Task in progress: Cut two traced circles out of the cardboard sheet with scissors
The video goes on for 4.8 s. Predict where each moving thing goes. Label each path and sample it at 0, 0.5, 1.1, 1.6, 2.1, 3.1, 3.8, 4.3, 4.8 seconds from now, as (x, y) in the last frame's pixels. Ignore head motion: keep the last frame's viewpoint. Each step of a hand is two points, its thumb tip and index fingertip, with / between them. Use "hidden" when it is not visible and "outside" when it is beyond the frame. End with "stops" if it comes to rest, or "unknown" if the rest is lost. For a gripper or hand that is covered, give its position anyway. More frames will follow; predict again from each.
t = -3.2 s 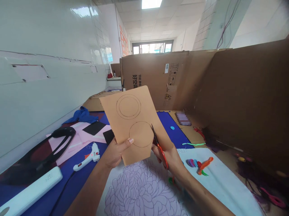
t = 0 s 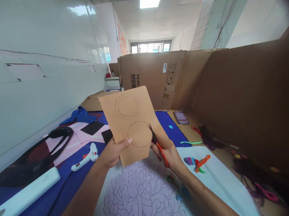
right hand: (149, 144)/(152, 149) (148, 145)/(150, 147) (148, 144)/(156, 151) (147, 145)/(154, 151) (151, 147)/(158, 152) (148, 145)/(152, 147) (148, 144)/(149, 141) (149, 143)/(149, 140) (149, 145)/(151, 143)

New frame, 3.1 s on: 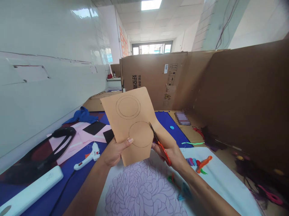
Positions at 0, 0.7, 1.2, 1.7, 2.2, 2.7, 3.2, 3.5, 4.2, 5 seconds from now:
brown cardboard sheet with traced circles: (135, 125) (135, 124) (135, 124) (135, 125) (135, 126) (133, 126) (134, 126) (120, 120) (131, 123) (138, 126)
red-handled scissors: (160, 144) (161, 144) (161, 143) (161, 143) (161, 143) (158, 140) (156, 143) (166, 160) (167, 144) (168, 141)
left hand: (134, 138)/(133, 126) (133, 137)/(133, 127) (132, 134)/(132, 127) (132, 134)/(133, 128) (132, 134)/(131, 128) (131, 133)/(131, 128) (133, 133)/(132, 129) (121, 128)/(119, 123) (130, 132)/(128, 126) (137, 136)/(135, 130)
right hand: (150, 145)/(153, 147) (150, 144)/(151, 141) (151, 143)/(151, 141) (150, 145)/(153, 144) (152, 143)/(155, 149) (154, 144)/(156, 148) (150, 149)/(151, 143) (159, 161)/(159, 156) (161, 142)/(158, 149) (163, 137)/(161, 149)

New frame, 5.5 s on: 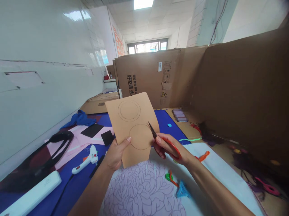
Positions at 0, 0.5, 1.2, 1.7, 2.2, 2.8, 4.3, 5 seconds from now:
right hand: (156, 137)/(157, 147) (153, 139)/(159, 148) (152, 141)/(158, 147) (151, 142)/(157, 147) (151, 142)/(156, 148) (151, 142)/(158, 148) (151, 144)/(157, 150) (151, 146)/(157, 150)

